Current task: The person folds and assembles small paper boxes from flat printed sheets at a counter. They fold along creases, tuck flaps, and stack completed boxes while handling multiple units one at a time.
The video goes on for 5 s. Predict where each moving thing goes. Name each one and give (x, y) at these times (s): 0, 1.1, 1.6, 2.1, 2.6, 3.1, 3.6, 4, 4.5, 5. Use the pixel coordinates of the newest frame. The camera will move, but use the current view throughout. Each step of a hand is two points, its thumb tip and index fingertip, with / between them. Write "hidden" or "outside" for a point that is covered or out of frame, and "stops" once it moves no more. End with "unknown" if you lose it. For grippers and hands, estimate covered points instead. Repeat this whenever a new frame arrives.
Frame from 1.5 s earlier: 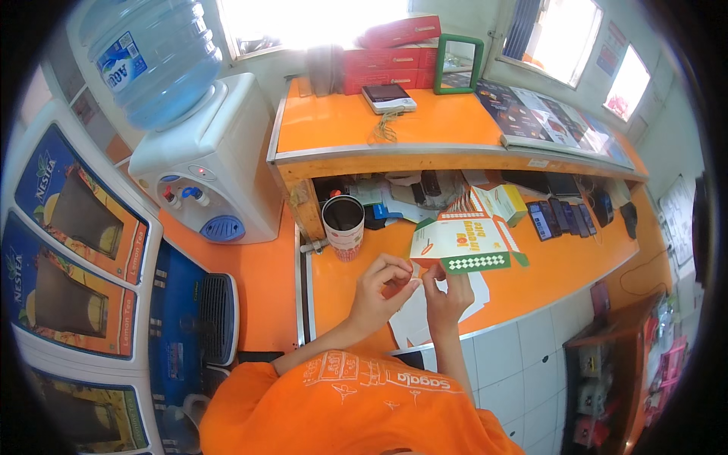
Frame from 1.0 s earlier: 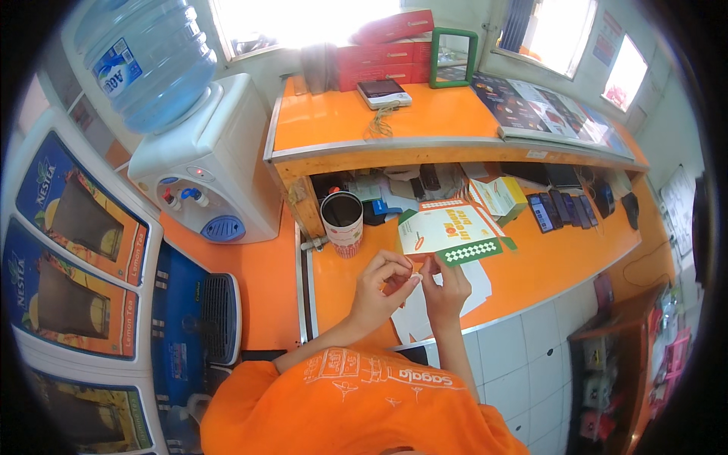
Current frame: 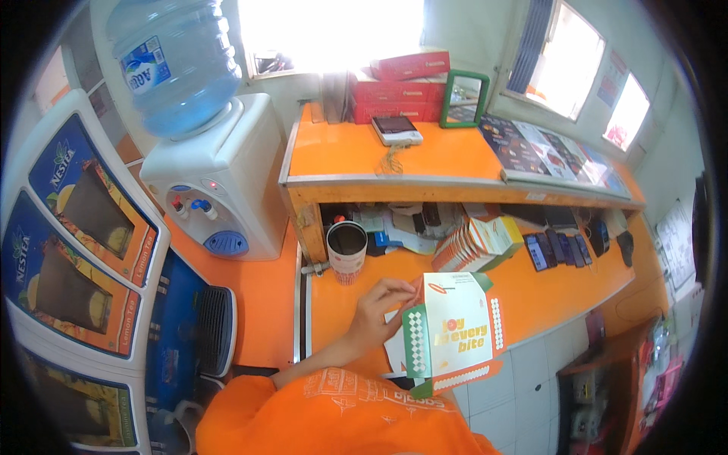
printed paper food box: (453, 324) (420, 304) (385, 299) (376, 304) (374, 298) (377, 285) (394, 304) (408, 305) (400, 309) (384, 300)
left hand: (410, 304)/(413, 294) (408, 289)/(416, 295) (403, 306)/(401, 295) (406, 319)/(405, 306) (411, 309)/(408, 296) (412, 309)/(409, 300) (420, 332)/(421, 316) (399, 297)/(390, 277) (401, 301)/(399, 272) (405, 299)/(400, 278)
right hand: (427, 311)/(434, 301) (421, 312)/(422, 306) (433, 306)/(435, 304) (423, 307)/(425, 304) (420, 310)/(422, 306) (416, 318)/(422, 304) (401, 328)/(414, 304) (427, 316)/(422, 304) (420, 316)/(424, 307) (422, 310)/(424, 306)

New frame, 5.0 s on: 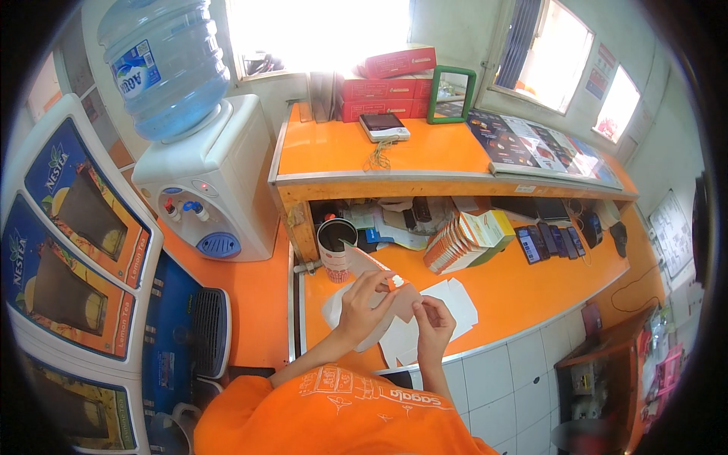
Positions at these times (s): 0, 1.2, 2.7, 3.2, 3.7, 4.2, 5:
printed paper food box: (375, 296) (373, 272) (369, 277) (365, 279) (370, 276) (396, 328) (422, 305)
left hand: (396, 294)/(391, 273) (400, 299)/(399, 280) (402, 304)/(404, 284) (397, 300)/(401, 284) (399, 298)/(398, 282) (415, 315)/(419, 284) (400, 312)/(408, 305)
right hand: (414, 305)/(416, 300) (413, 302)/(418, 298) (418, 303)/(420, 299) (409, 302)/(414, 299) (408, 303)/(412, 296) (435, 296)/(444, 278) (431, 302)/(435, 300)

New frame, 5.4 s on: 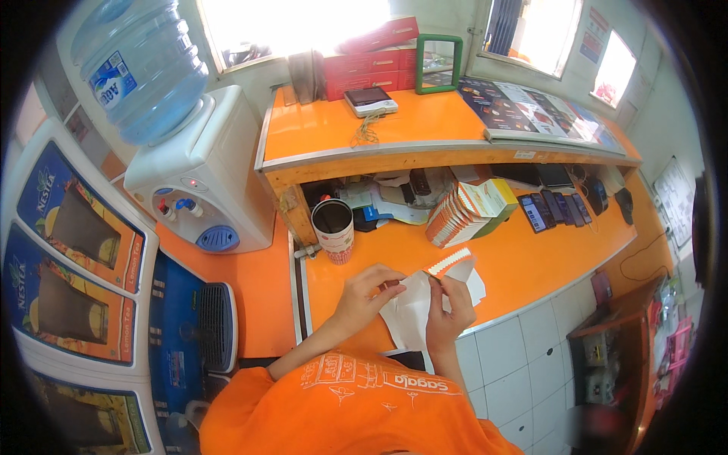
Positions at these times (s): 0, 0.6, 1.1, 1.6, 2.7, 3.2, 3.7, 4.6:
printed paper food box: (423, 296) (428, 283) (424, 247) (400, 304) (407, 304) (387, 288) (403, 297) (409, 267)
left hand: (402, 289)/(402, 278) (405, 280)/(407, 272) (423, 299)/(431, 275) (403, 278)/(400, 256) (407, 267)/(405, 259) (377, 256)/(361, 227) (392, 276)/(388, 259) (406, 305)/(381, 228)
right hand: (434, 282)/(439, 279) (413, 283)/(420, 276) (434, 274)/(431, 262) (399, 285)/(387, 287) (452, 274)/(435, 285) (395, 299)/(425, 257) (427, 286)/(427, 276) (404, 295)/(448, 253)

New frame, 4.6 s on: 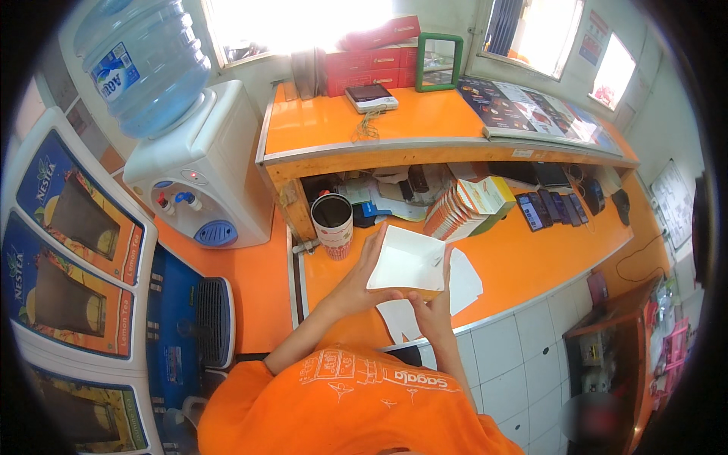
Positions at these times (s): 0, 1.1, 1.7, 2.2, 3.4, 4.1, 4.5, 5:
printed paper food box: (408, 262) (412, 290) (435, 334) (453, 340) (467, 207) (484, 195) stops
printed paper food box sheet: (457, 287) (457, 287) (457, 287) (457, 287) (457, 287) (457, 287) (457, 287) (410, 298)
left hand: (405, 299)/(381, 223) (385, 224)/(399, 228) (427, 323)/(432, 306) (433, 349)/(454, 335) (427, 236)/(443, 221) (404, 318)/(412, 292) unknown
right hand: (403, 289)/(446, 248) (426, 330)/(419, 303) (439, 351)/(421, 326) (446, 337)/(432, 333) (477, 206)/(487, 186) (452, 273)/(470, 257) (448, 278)/(458, 268) (449, 278)/(452, 263)

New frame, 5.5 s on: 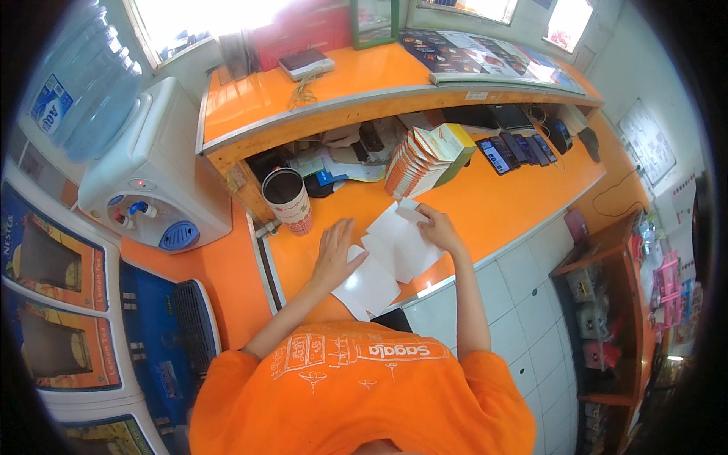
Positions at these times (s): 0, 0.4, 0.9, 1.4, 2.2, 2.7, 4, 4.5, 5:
printed paper food box sheet: (392, 250) (377, 250) (408, 221) (402, 226) (391, 247) (384, 225) (373, 195) (396, 207) (420, 230)
left hand: (365, 253)/(351, 220) (377, 218)/(381, 204) (389, 229)/(386, 215) (394, 232)/(391, 216) (350, 200)/(342, 181) (374, 219)/(373, 207) (389, 227)/(388, 210) (366, 220)/(341, 193) (381, 237)/(383, 225)
right hand: (420, 227)/(416, 213) (422, 218)/(427, 209) (425, 228)/(429, 214) (407, 232)/(413, 216) (442, 223)/(451, 205) (407, 238)/(405, 223) (385, 241)/(386, 220) (427, 228)/(420, 216) (415, 235)/(420, 224)

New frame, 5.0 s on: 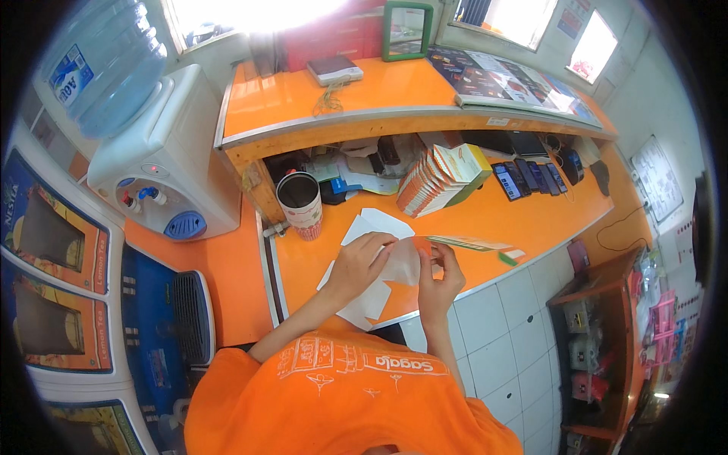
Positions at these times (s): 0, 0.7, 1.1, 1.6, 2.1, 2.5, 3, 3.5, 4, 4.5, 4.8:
printed paper food box sheet: (430, 250) (449, 268) (453, 255) (453, 259) (446, 253) (443, 245) (440, 271) (442, 269) (445, 235) (439, 235) (439, 231)
left hand: (391, 253)/(394, 241) (396, 247)/(403, 241) (401, 245)/(407, 240) (403, 248)/(409, 241) (405, 248)/(411, 239) (402, 247)/(407, 237) (398, 241)/(404, 236) (400, 246)/(405, 238) (400, 250)/(404, 243) stops
right hand: (424, 254)/(430, 244) (405, 254)/(410, 240) (411, 254)/(414, 242) (416, 254)/(421, 243) (410, 253)/(414, 242) (411, 254)/(412, 240) (407, 264)/(413, 252) (401, 263)/(412, 250) (423, 243)/(429, 240) stops

